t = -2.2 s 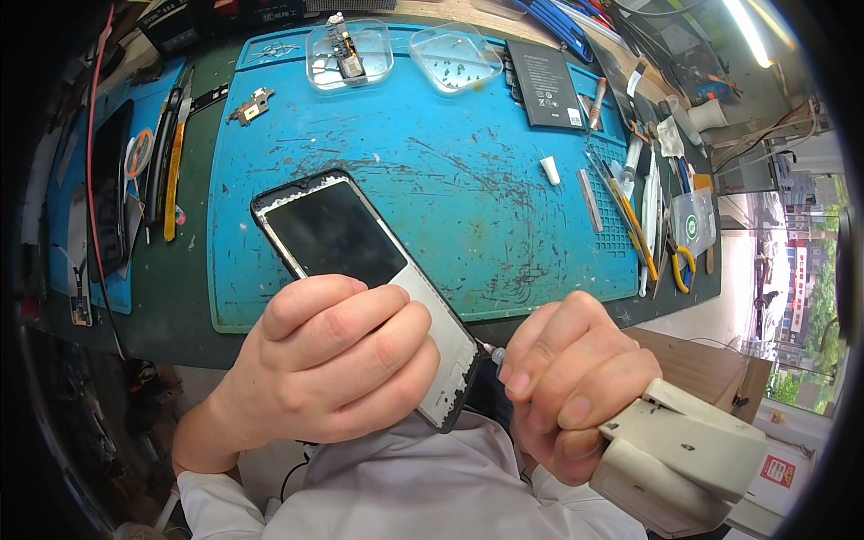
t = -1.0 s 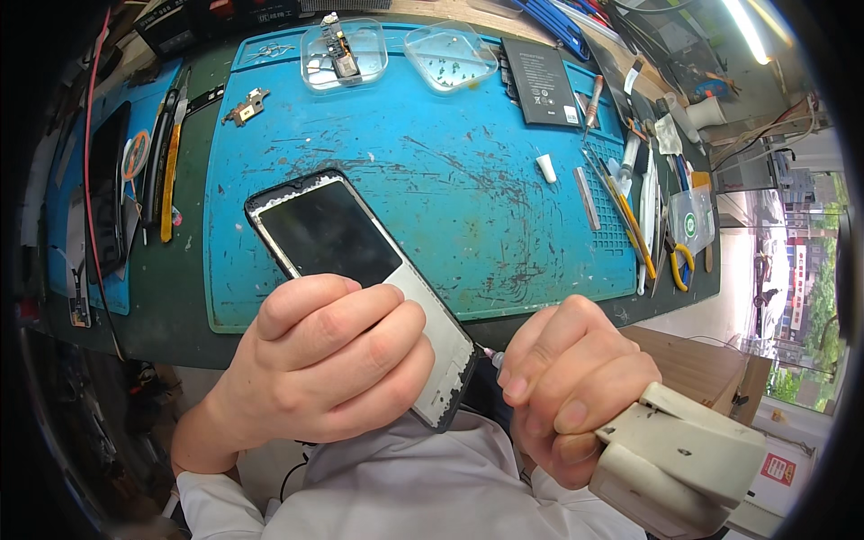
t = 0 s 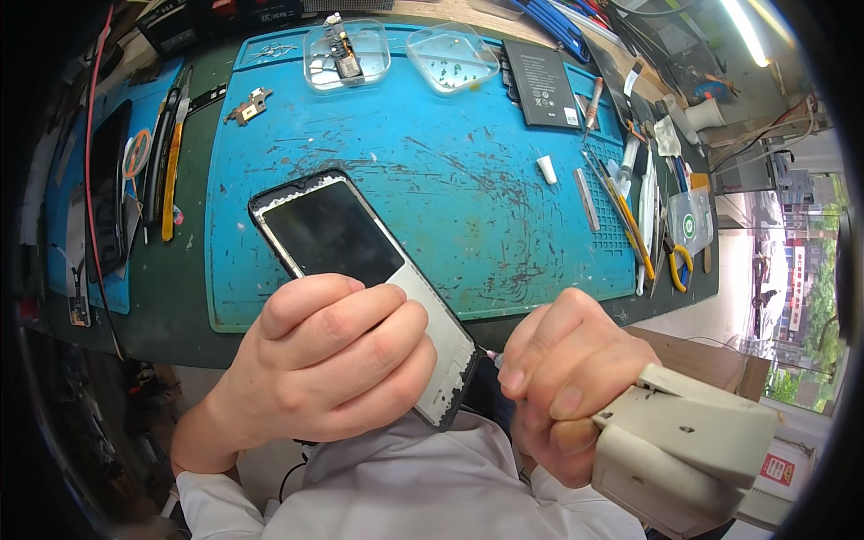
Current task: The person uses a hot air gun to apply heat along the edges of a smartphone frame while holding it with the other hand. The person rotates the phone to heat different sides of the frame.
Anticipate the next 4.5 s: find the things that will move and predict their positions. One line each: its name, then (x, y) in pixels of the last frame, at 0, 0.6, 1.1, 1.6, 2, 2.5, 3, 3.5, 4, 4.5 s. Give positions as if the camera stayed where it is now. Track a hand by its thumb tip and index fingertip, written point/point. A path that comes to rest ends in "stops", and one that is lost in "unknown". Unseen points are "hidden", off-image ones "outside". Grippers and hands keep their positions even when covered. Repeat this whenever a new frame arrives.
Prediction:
black and silver smartphone frame: (381, 274) (379, 274) (379, 298) (378, 303) (470, 241) (348, 378) (342, 401) (333, 390) stops
beige glue dispenser gun: (659, 435) (683, 383) (603, 390) (595, 378) (641, 371) (579, 353) (731, 413) (690, 384) (676, 368) (673, 364)
left hand: (391, 353)/(418, 349) (390, 349)/(410, 350) (398, 362)/(439, 353) (325, 445)/(320, 467) (305, 372)/(305, 289) (356, 502)/(325, 268) (384, 487)/(281, 299) (359, 463)/(268, 292) (375, 486)/(298, 308) (372, 477)/(280, 298)
right hand: (524, 419)/(556, 409) (588, 384)/(589, 327) (525, 466)/(480, 373) (511, 431)/(502, 354) (557, 404)/(577, 334) (513, 432)/(477, 363) (683, 424)/(734, 330) (582, 424)/(591, 341) (572, 407)/(558, 325) (569, 401)/(551, 318)

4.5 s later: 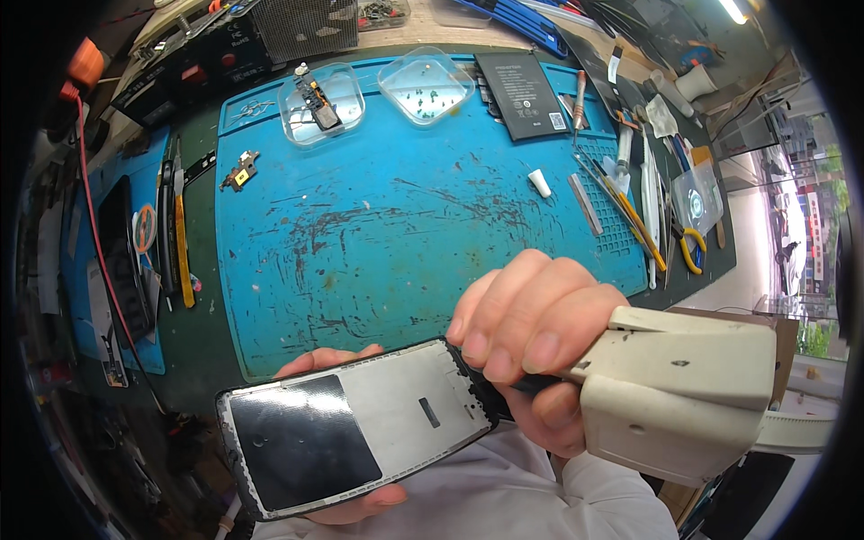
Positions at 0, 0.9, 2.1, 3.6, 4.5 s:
black and silver smartphone frame: (360, 428) (361, 430) (387, 440) (380, 439) (388, 441)
beige glue dispenser gun: (659, 393) (653, 400) (667, 425) (652, 425) (657, 427)
left hand: (404, 498)/(302, 345) (408, 508)/(319, 355) (453, 525)/(342, 344) outside/(360, 372) (474, 511)/(351, 350)
right hand: (556, 434)/(537, 358) (511, 419)/(523, 376) (562, 446)/(567, 389) (511, 437)/(526, 396) (527, 435)/(539, 398)

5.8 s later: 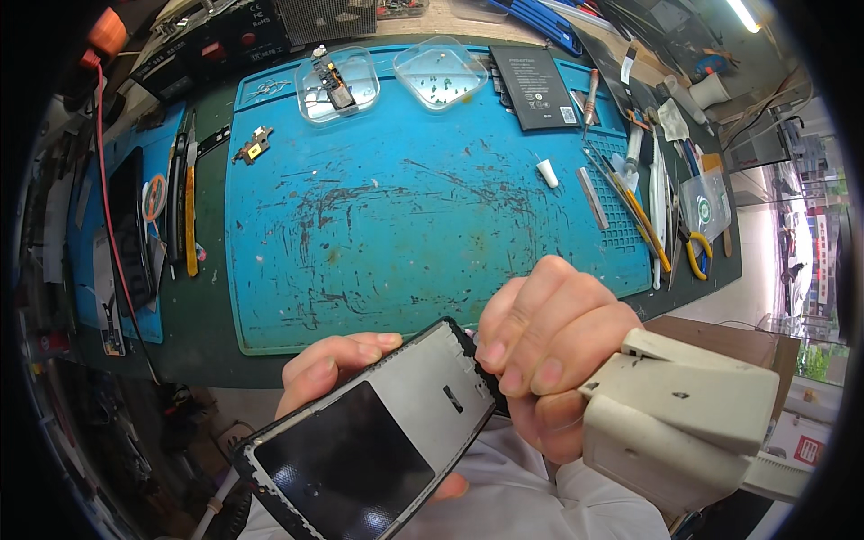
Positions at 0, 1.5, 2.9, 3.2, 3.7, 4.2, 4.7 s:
left hand: (472, 491)/(358, 354) (474, 492)/(322, 343) (466, 488)/(357, 359) (463, 485)/(347, 355) (464, 483)/(337, 353) (465, 481)/(323, 352) (471, 480)/(310, 357)
right hand: (521, 416)/(543, 383) (541, 432)/(554, 380) (541, 433)/(563, 381) (573, 462)/(592, 388) (561, 454)/(567, 394) (555, 450)/(559, 392) (559, 440)/(557, 387)

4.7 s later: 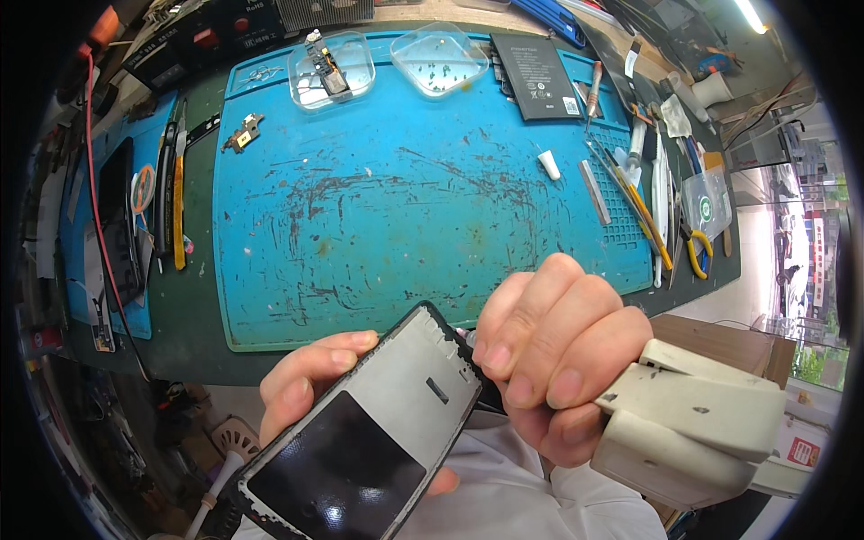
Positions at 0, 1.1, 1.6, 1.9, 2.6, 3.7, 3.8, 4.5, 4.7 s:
left hand: (467, 483)/(297, 357) (469, 480)/(294, 364) (467, 483)/(293, 359) (468, 484)/(298, 362) (470, 484)/(304, 365) (463, 487)/(322, 363) (465, 484)/(303, 365) unknown
right hand: (561, 449)/(560, 392) (563, 443)/(567, 392) (565, 453)/(570, 402) (562, 454)/(567, 403) (554, 443)/(565, 399) (565, 443)/(571, 408) stops

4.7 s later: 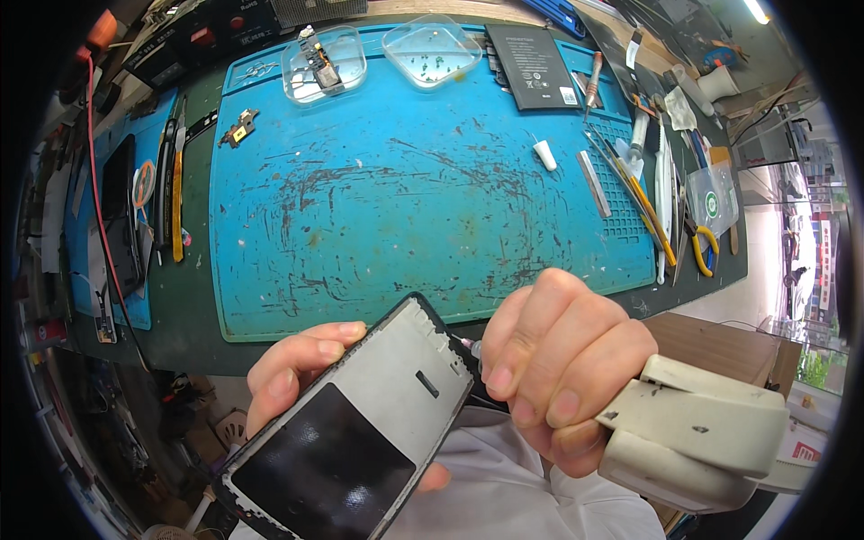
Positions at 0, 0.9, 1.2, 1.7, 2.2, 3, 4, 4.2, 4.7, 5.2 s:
beige glue dispenser gun: (676, 433) (683, 440) (679, 442) (677, 439) (676, 443) (677, 446) (676, 451) (677, 452) stops
left hand: (454, 483)/(285, 342) (448, 483)/(323, 344) (445, 482)/(321, 346) (445, 481)/(321, 341) (448, 476)/(280, 331) (447, 479)/(320, 349) (455, 477)/(286, 332) (451, 477)/(302, 325) (453, 481)/(325, 337) (444, 477)/(311, 343)
right hand: (546, 453)/(557, 412) (550, 451)/(573, 418) (549, 452)/(567, 421) (550, 454)/(565, 420) (543, 444)/(564, 423) (546, 449)/(568, 426) (532, 438)/(562, 433) (527, 439)/(564, 437) stops

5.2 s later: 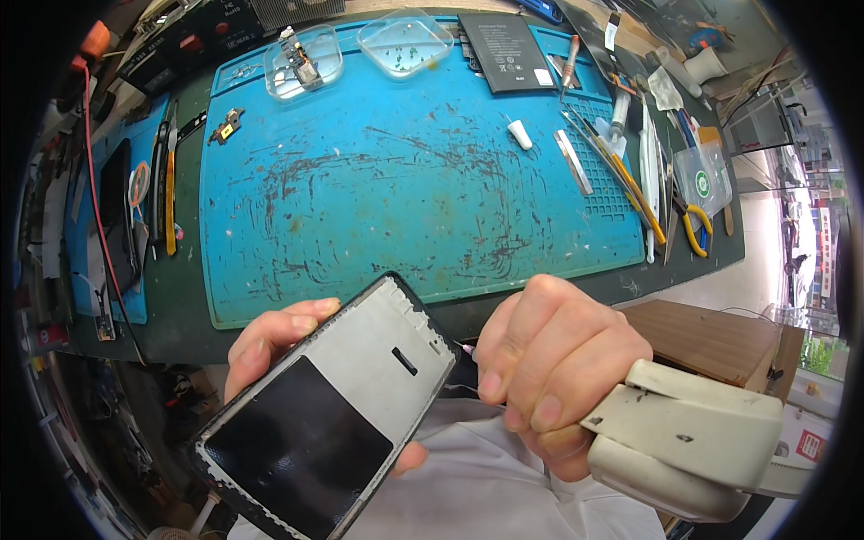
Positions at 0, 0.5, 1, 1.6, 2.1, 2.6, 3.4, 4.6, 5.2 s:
black and silver smartphone frame: (339, 405) (341, 406) (346, 412) (360, 375) (379, 413) (403, 415) (401, 405) stops
beige glue dispenser gun: (666, 437) (663, 438) (698, 446) (567, 365) (535, 353) (744, 395) (646, 346) (634, 343) (644, 362)
left hand: (429, 463)/(289, 322) (442, 461)/(262, 310) (424, 470)/(283, 326) (274, 407)/(316, 321) (297, 423)/(439, 391) (326, 451)/(456, 353) (324, 423)/(465, 364) (327, 432)/(473, 370) (330, 435)/(468, 368)
right hand: (507, 413)/(540, 420) (498, 407)/(539, 419) (573, 444)/(619, 400) (465, 455)/(417, 360) (477, 436)/(424, 361) (633, 425)/(687, 285) (501, 439)/(484, 290) (472, 396)/(483, 293) (499, 406)/(501, 325)

